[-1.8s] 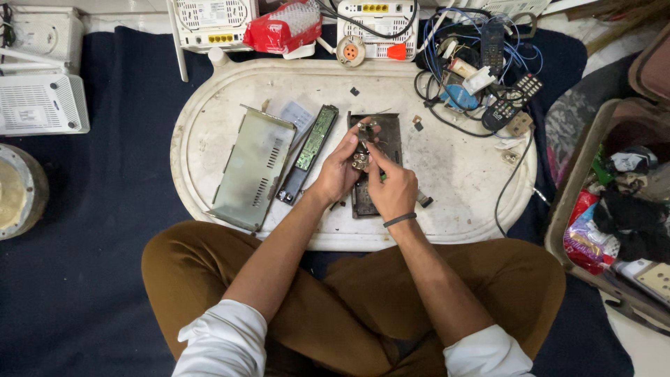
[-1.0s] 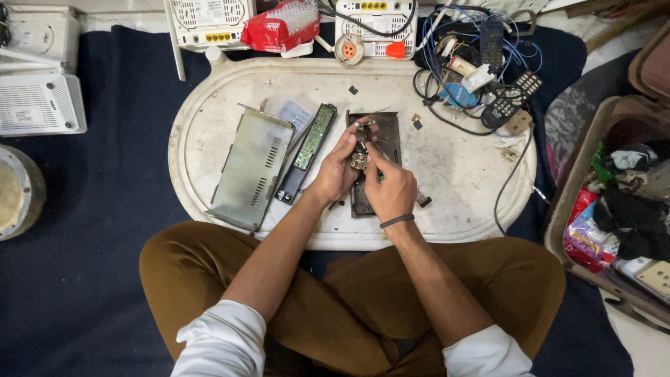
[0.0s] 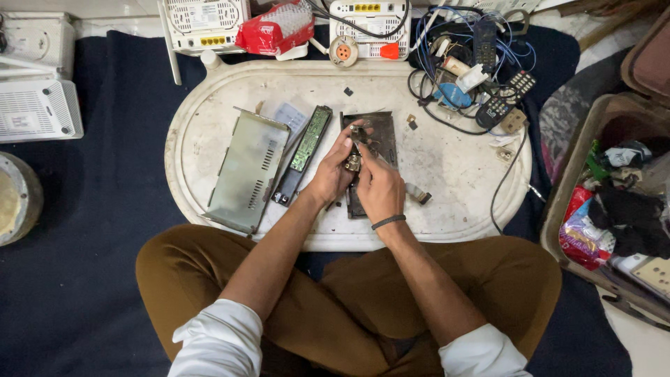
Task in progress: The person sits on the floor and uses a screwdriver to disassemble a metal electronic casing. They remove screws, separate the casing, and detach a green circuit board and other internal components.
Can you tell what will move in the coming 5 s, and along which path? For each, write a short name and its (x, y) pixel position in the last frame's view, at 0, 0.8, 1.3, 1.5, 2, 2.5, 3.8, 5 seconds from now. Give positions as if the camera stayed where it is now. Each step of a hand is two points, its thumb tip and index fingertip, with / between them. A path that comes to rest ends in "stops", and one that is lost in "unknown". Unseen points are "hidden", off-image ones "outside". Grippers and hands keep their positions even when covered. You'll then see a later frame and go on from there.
small green circuit board with ribbon cable: (356, 150) (364, 153) (367, 157) (367, 158) (368, 161) (369, 162) (367, 159) (368, 155)
left hand: (348, 139)/(362, 122) (354, 139)/(375, 125) (357, 144)/(375, 135) (362, 146)/(383, 138) (365, 148)/(385, 140) (366, 150)/(386, 140) (364, 147)/(385, 142) (355, 140)/(376, 139)
right hand: (366, 164)/(360, 145) (372, 147)/(377, 134) (375, 146)/(377, 134) (377, 146)/(376, 131) (381, 145)/(377, 136) (383, 145)/(377, 136) (380, 145)/(375, 137) (393, 137)/(387, 139)

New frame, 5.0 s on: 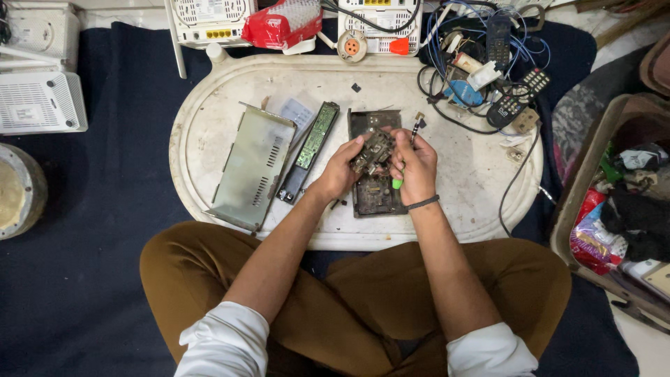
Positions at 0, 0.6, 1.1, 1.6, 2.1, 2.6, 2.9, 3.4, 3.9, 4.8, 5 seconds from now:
green-handled screwdriver: (405, 156) (404, 158) (393, 157) (389, 163) (388, 162) (384, 166) stops
left hand: (360, 137)/(382, 136) (361, 135)/(386, 130) (357, 141)/(377, 118) (356, 134)/(378, 121) (357, 133)/(380, 122) (351, 130)/(382, 125) (352, 131)/(382, 123) (353, 135)/(378, 126) (358, 140)/(376, 121) (360, 145)/(380, 128) (359, 145)/(379, 128)
right hand: (399, 134)/(392, 136) (405, 133)/(391, 143) (377, 145)/(376, 133) (373, 148)/(372, 140) (372, 148)/(370, 141) (368, 151)/(369, 144) (366, 152)/(369, 146) (367, 152)/(370, 149) (369, 152)/(372, 148) (369, 153)/(371, 154) (368, 154)/(370, 154)

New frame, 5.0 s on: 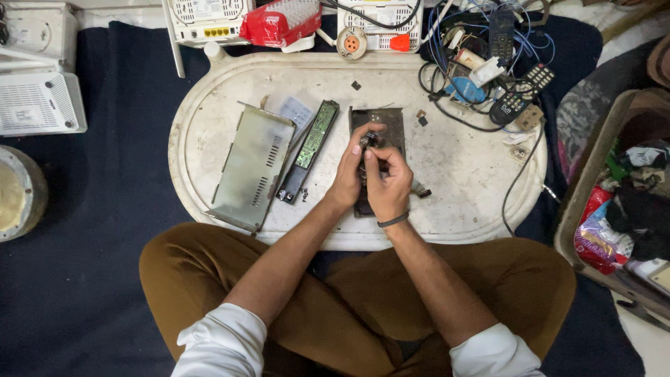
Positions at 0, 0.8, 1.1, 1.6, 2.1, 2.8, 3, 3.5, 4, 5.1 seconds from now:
green-handled screwdriver: (383, 170) (383, 170) (383, 169) (384, 170) (385, 170) (403, 165) (401, 169) (411, 154) stops
left hand: (358, 145)/(379, 128) (357, 148)/(379, 132) (357, 147)/(381, 133) (359, 149)/(381, 138) (360, 148)/(382, 138) (373, 149)/(373, 113) (376, 146)/(370, 110) (384, 150)/(370, 112) stops
right hand: (368, 155)/(369, 155) (368, 155)/(371, 159) (368, 156)/(369, 159) (369, 157)/(371, 160) (372, 155)/(372, 157) (392, 138)/(394, 140) (393, 137)/(391, 139) (394, 136)/(394, 137) (396, 136)/(400, 143) (391, 141)/(395, 131)

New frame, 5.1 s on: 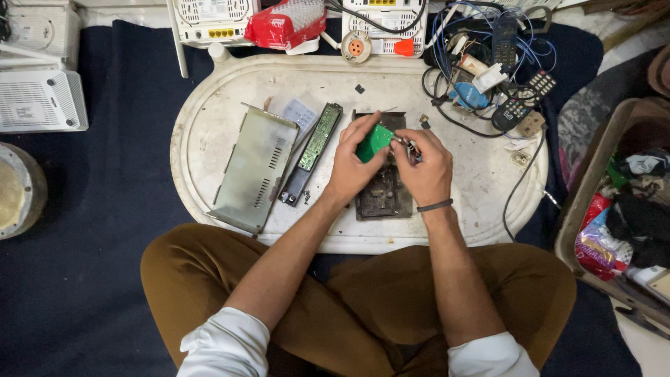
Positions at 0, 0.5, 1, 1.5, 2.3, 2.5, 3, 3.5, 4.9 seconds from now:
small green circuit board with ribbon cable: (375, 143) (379, 146) (380, 147) stops
green-handled screwdriver: (414, 154) (412, 155) (413, 157) (413, 156) (431, 161) (428, 161) (422, 151) stops
left hand: (386, 152)/(378, 113) (387, 156)/(384, 117) (388, 159)/(387, 121) (388, 159)/(387, 120) (399, 181)/(390, 111) (395, 175)/(382, 111) (392, 168)/(379, 109) (393, 174)/(379, 112) (393, 175)/(381, 112)
right hand: (396, 142)/(400, 132) (396, 148)/(404, 140) (397, 151)/(406, 145) (396, 149)/(406, 142) (409, 136)/(410, 128) (410, 136)/(410, 124) (401, 145)/(401, 134) (400, 148)/(402, 136) (400, 147)/(404, 141)

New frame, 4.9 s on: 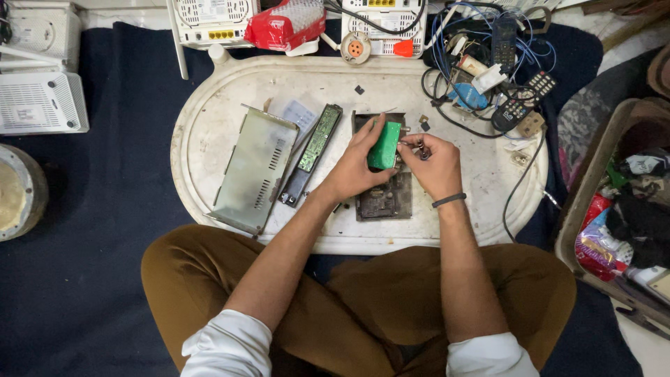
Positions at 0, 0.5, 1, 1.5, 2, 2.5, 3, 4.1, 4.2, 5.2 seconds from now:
small green circuit board with ribbon cable: (385, 146) (385, 149) (385, 149) (384, 143) (392, 137) (398, 137) (404, 138) (414, 135) (412, 136) (425, 112)
green-handled screwdriver: (423, 153) (422, 153) (423, 154) (422, 158) (434, 145) (436, 148) (434, 149) (428, 178) (428, 178) (430, 160)
dark metal casing base: (382, 167) (382, 167) (382, 167) (382, 167) (382, 167) (382, 167) (384, 164) (391, 157) (388, 158) (371, 119)
left hand: (393, 175)/(381, 112) (389, 180)/(383, 116) (390, 180)/(385, 117) (396, 170)/(379, 111) (398, 176)/(387, 120) (336, 154)/(325, 120) (362, 155)/(354, 151) (400, 159)/(375, 141) (398, 158)/(374, 141) (350, 122)/(347, 97)
right hand: (400, 147)/(404, 141) (398, 152)/(403, 146) (399, 152)/(402, 146) (401, 144)/(402, 138) (414, 135)/(412, 133) (418, 136)/(416, 138) (422, 137)/(418, 146) (427, 140)/(415, 147) (426, 140)/(414, 146) (442, 125)/(432, 126)

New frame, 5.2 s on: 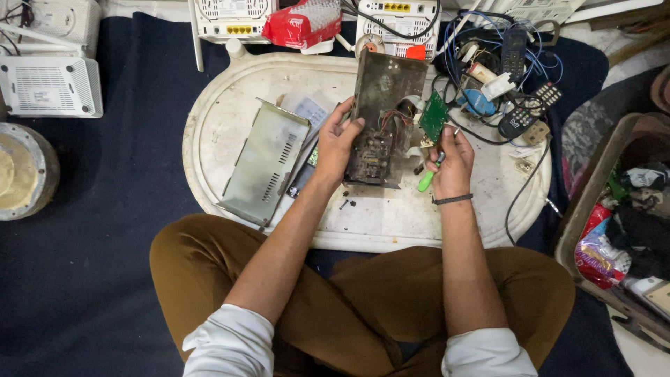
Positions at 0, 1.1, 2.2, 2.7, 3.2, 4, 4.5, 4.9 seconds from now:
small green circuit board with ribbon cable: (433, 116) (411, 119) (407, 126) stops
green-handled screwdriver: (435, 163) (429, 180) (423, 176) (423, 178) (429, 168) (429, 168) (424, 171) (424, 168)
dark metal casing base: (383, 119) (371, 122) (372, 131) (370, 133) (373, 135) stops
left hand: (361, 122)/(358, 98) (343, 119)/(346, 106) (347, 122)/(352, 112) (347, 123)/(350, 114) (351, 125)/(355, 119) stops
right hand: (449, 130)/(439, 130) (422, 140)/(410, 158) (399, 169)/(401, 158) (396, 169)/(398, 161) (405, 152)/(411, 149) (406, 150)/(412, 145) (400, 159)/(403, 149) (405, 152)/(406, 142)

